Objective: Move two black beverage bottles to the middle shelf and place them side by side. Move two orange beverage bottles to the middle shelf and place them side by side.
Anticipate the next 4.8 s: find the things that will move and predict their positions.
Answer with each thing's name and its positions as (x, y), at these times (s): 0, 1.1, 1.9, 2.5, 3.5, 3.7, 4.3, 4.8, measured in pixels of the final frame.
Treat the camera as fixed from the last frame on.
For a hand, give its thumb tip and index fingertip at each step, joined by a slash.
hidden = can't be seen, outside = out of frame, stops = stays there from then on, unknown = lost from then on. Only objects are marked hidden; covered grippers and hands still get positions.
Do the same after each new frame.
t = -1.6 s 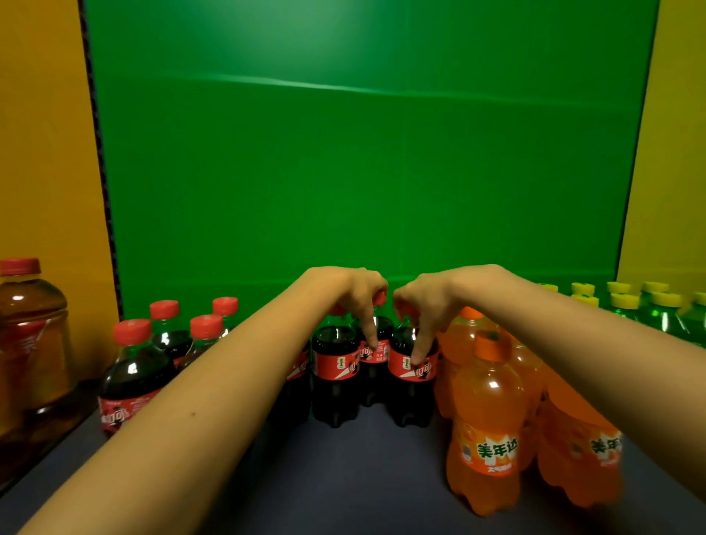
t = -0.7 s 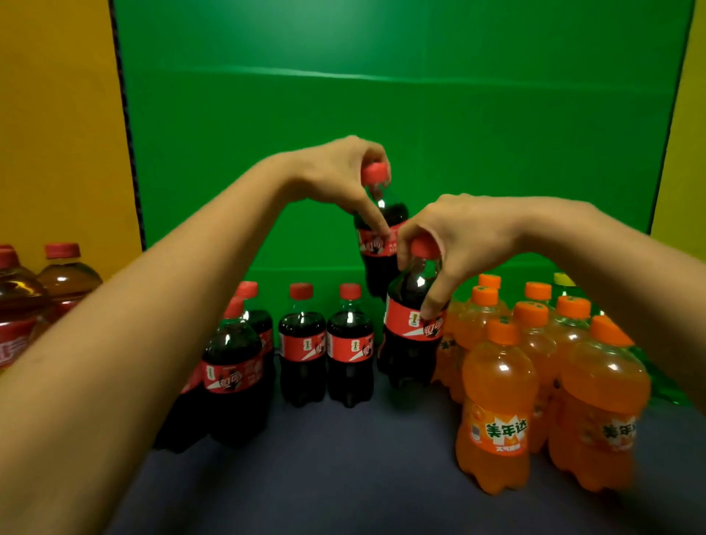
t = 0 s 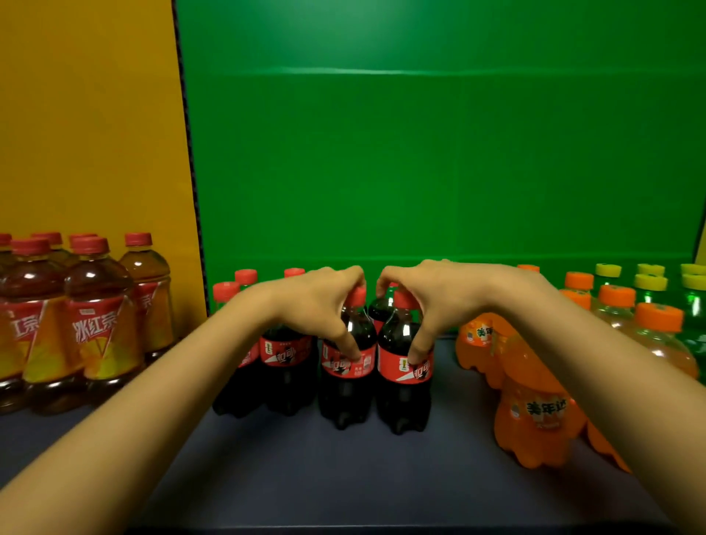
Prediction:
small cola bottle with red cap: (349, 362) (354, 343) (347, 346) stops
small cola bottle with red cap: (405, 364) (399, 347) (398, 348) (389, 349) (405, 337) stops
orange soda bottle: (537, 399) (537, 399) (537, 399) (537, 399) (537, 399) (537, 386) (536, 384) (548, 381)
left hand: (365, 354)/(356, 298) (370, 361)/(333, 298) (262, 385)/(253, 321) (254, 383)/(245, 314) (583, 423)/(518, 353) (621, 400)/(539, 325) (619, 362)/(564, 312) (546, 287)/(556, 305)
right hand: (404, 359)/(373, 292) (375, 366)/(410, 326) (360, 368)/(397, 313) (357, 365)/(396, 317) (699, 353)/(686, 334) (705, 321)/(684, 300) (592, 308)/(582, 288) (598, 272)/(579, 269)

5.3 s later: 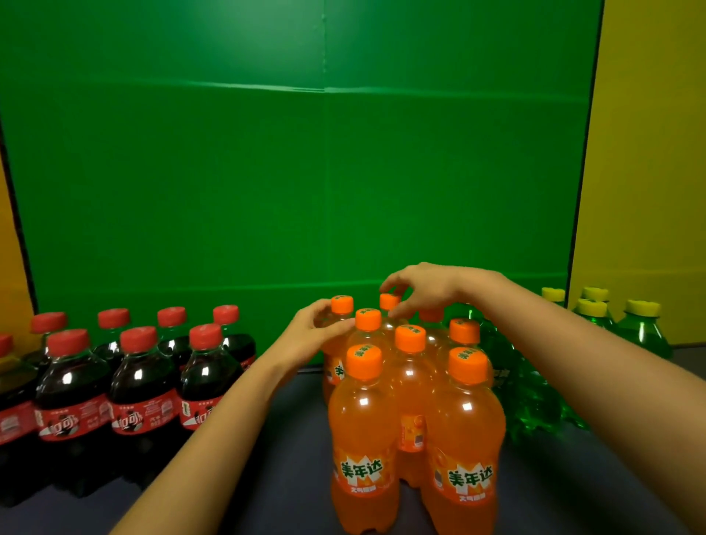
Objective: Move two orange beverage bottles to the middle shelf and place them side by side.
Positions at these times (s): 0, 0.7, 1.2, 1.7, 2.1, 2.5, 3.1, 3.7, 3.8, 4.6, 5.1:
orange soda bottle: (338, 351) (301, 357) (306, 343) stops
orange soda bottle: (389, 320) (344, 342) (343, 329) stops
orange soda bottle: (367, 336) (367, 336) (367, 336) (338, 367) (296, 390) (284, 392) (296, 396) stops
orange soda bottle: (434, 333) (434, 333) (434, 333) (402, 327) (352, 344) (334, 370) (333, 360) stops
orange soda bottle: (411, 403) (411, 403) (411, 403) (411, 403) (411, 403) (411, 403) (411, 404) (391, 360) (388, 357) (391, 317) (391, 317)
orange soda bottle: (455, 346) (455, 346) (455, 346) (455, 346) (455, 346) (455, 346) (451, 352) (434, 348) (433, 344) (454, 325) (454, 325)
left hand: (357, 322)/(356, 307) (316, 320)/(309, 290) (368, 295)/(366, 283) (356, 337)/(359, 310) (312, 341)/(316, 315) (305, 335)/(311, 304) (424, 358)/(423, 336) (400, 316)/(397, 299) (398, 314)/(394, 300) (397, 299)/(386, 279) (427, 489)/(377, 369)
right hand: (386, 311)/(378, 283) (345, 318)/(341, 298) (380, 295)/(377, 290) (399, 324)/(397, 311) (348, 332)/(344, 313) (331, 330)/(332, 315) (454, 344)/(438, 329) (424, 314)/(416, 296) (421, 311)/(413, 293) (422, 298)/(408, 278) (475, 483)/(456, 364)

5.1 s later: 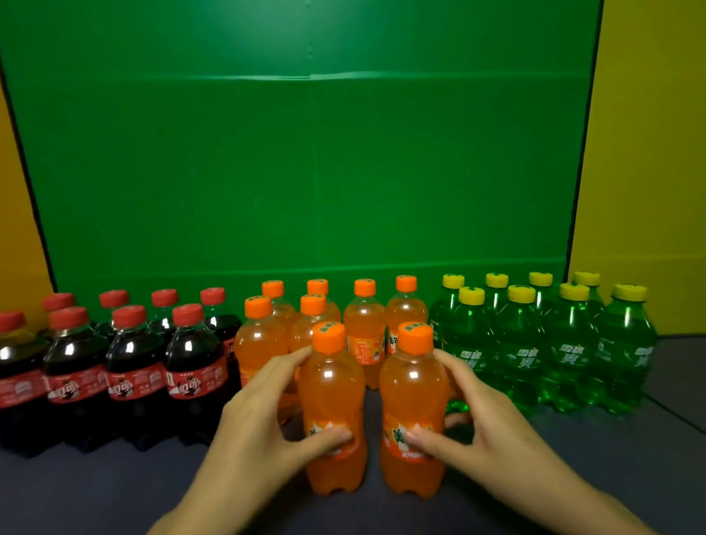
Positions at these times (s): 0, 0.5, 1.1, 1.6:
orange soda bottle: (332, 410) (368, 376) (369, 366) (371, 360)
orange soda bottle: (415, 411) (415, 363) (416, 356) (419, 352)
left hand: (360, 451)/(331, 343) (394, 383)/(338, 304) (384, 407)/(368, 415) (383, 405)/(375, 407)
right hand: (408, 448)/(412, 342) (402, 381)/(426, 324) (419, 399)/(417, 402) (421, 401)/(420, 395)

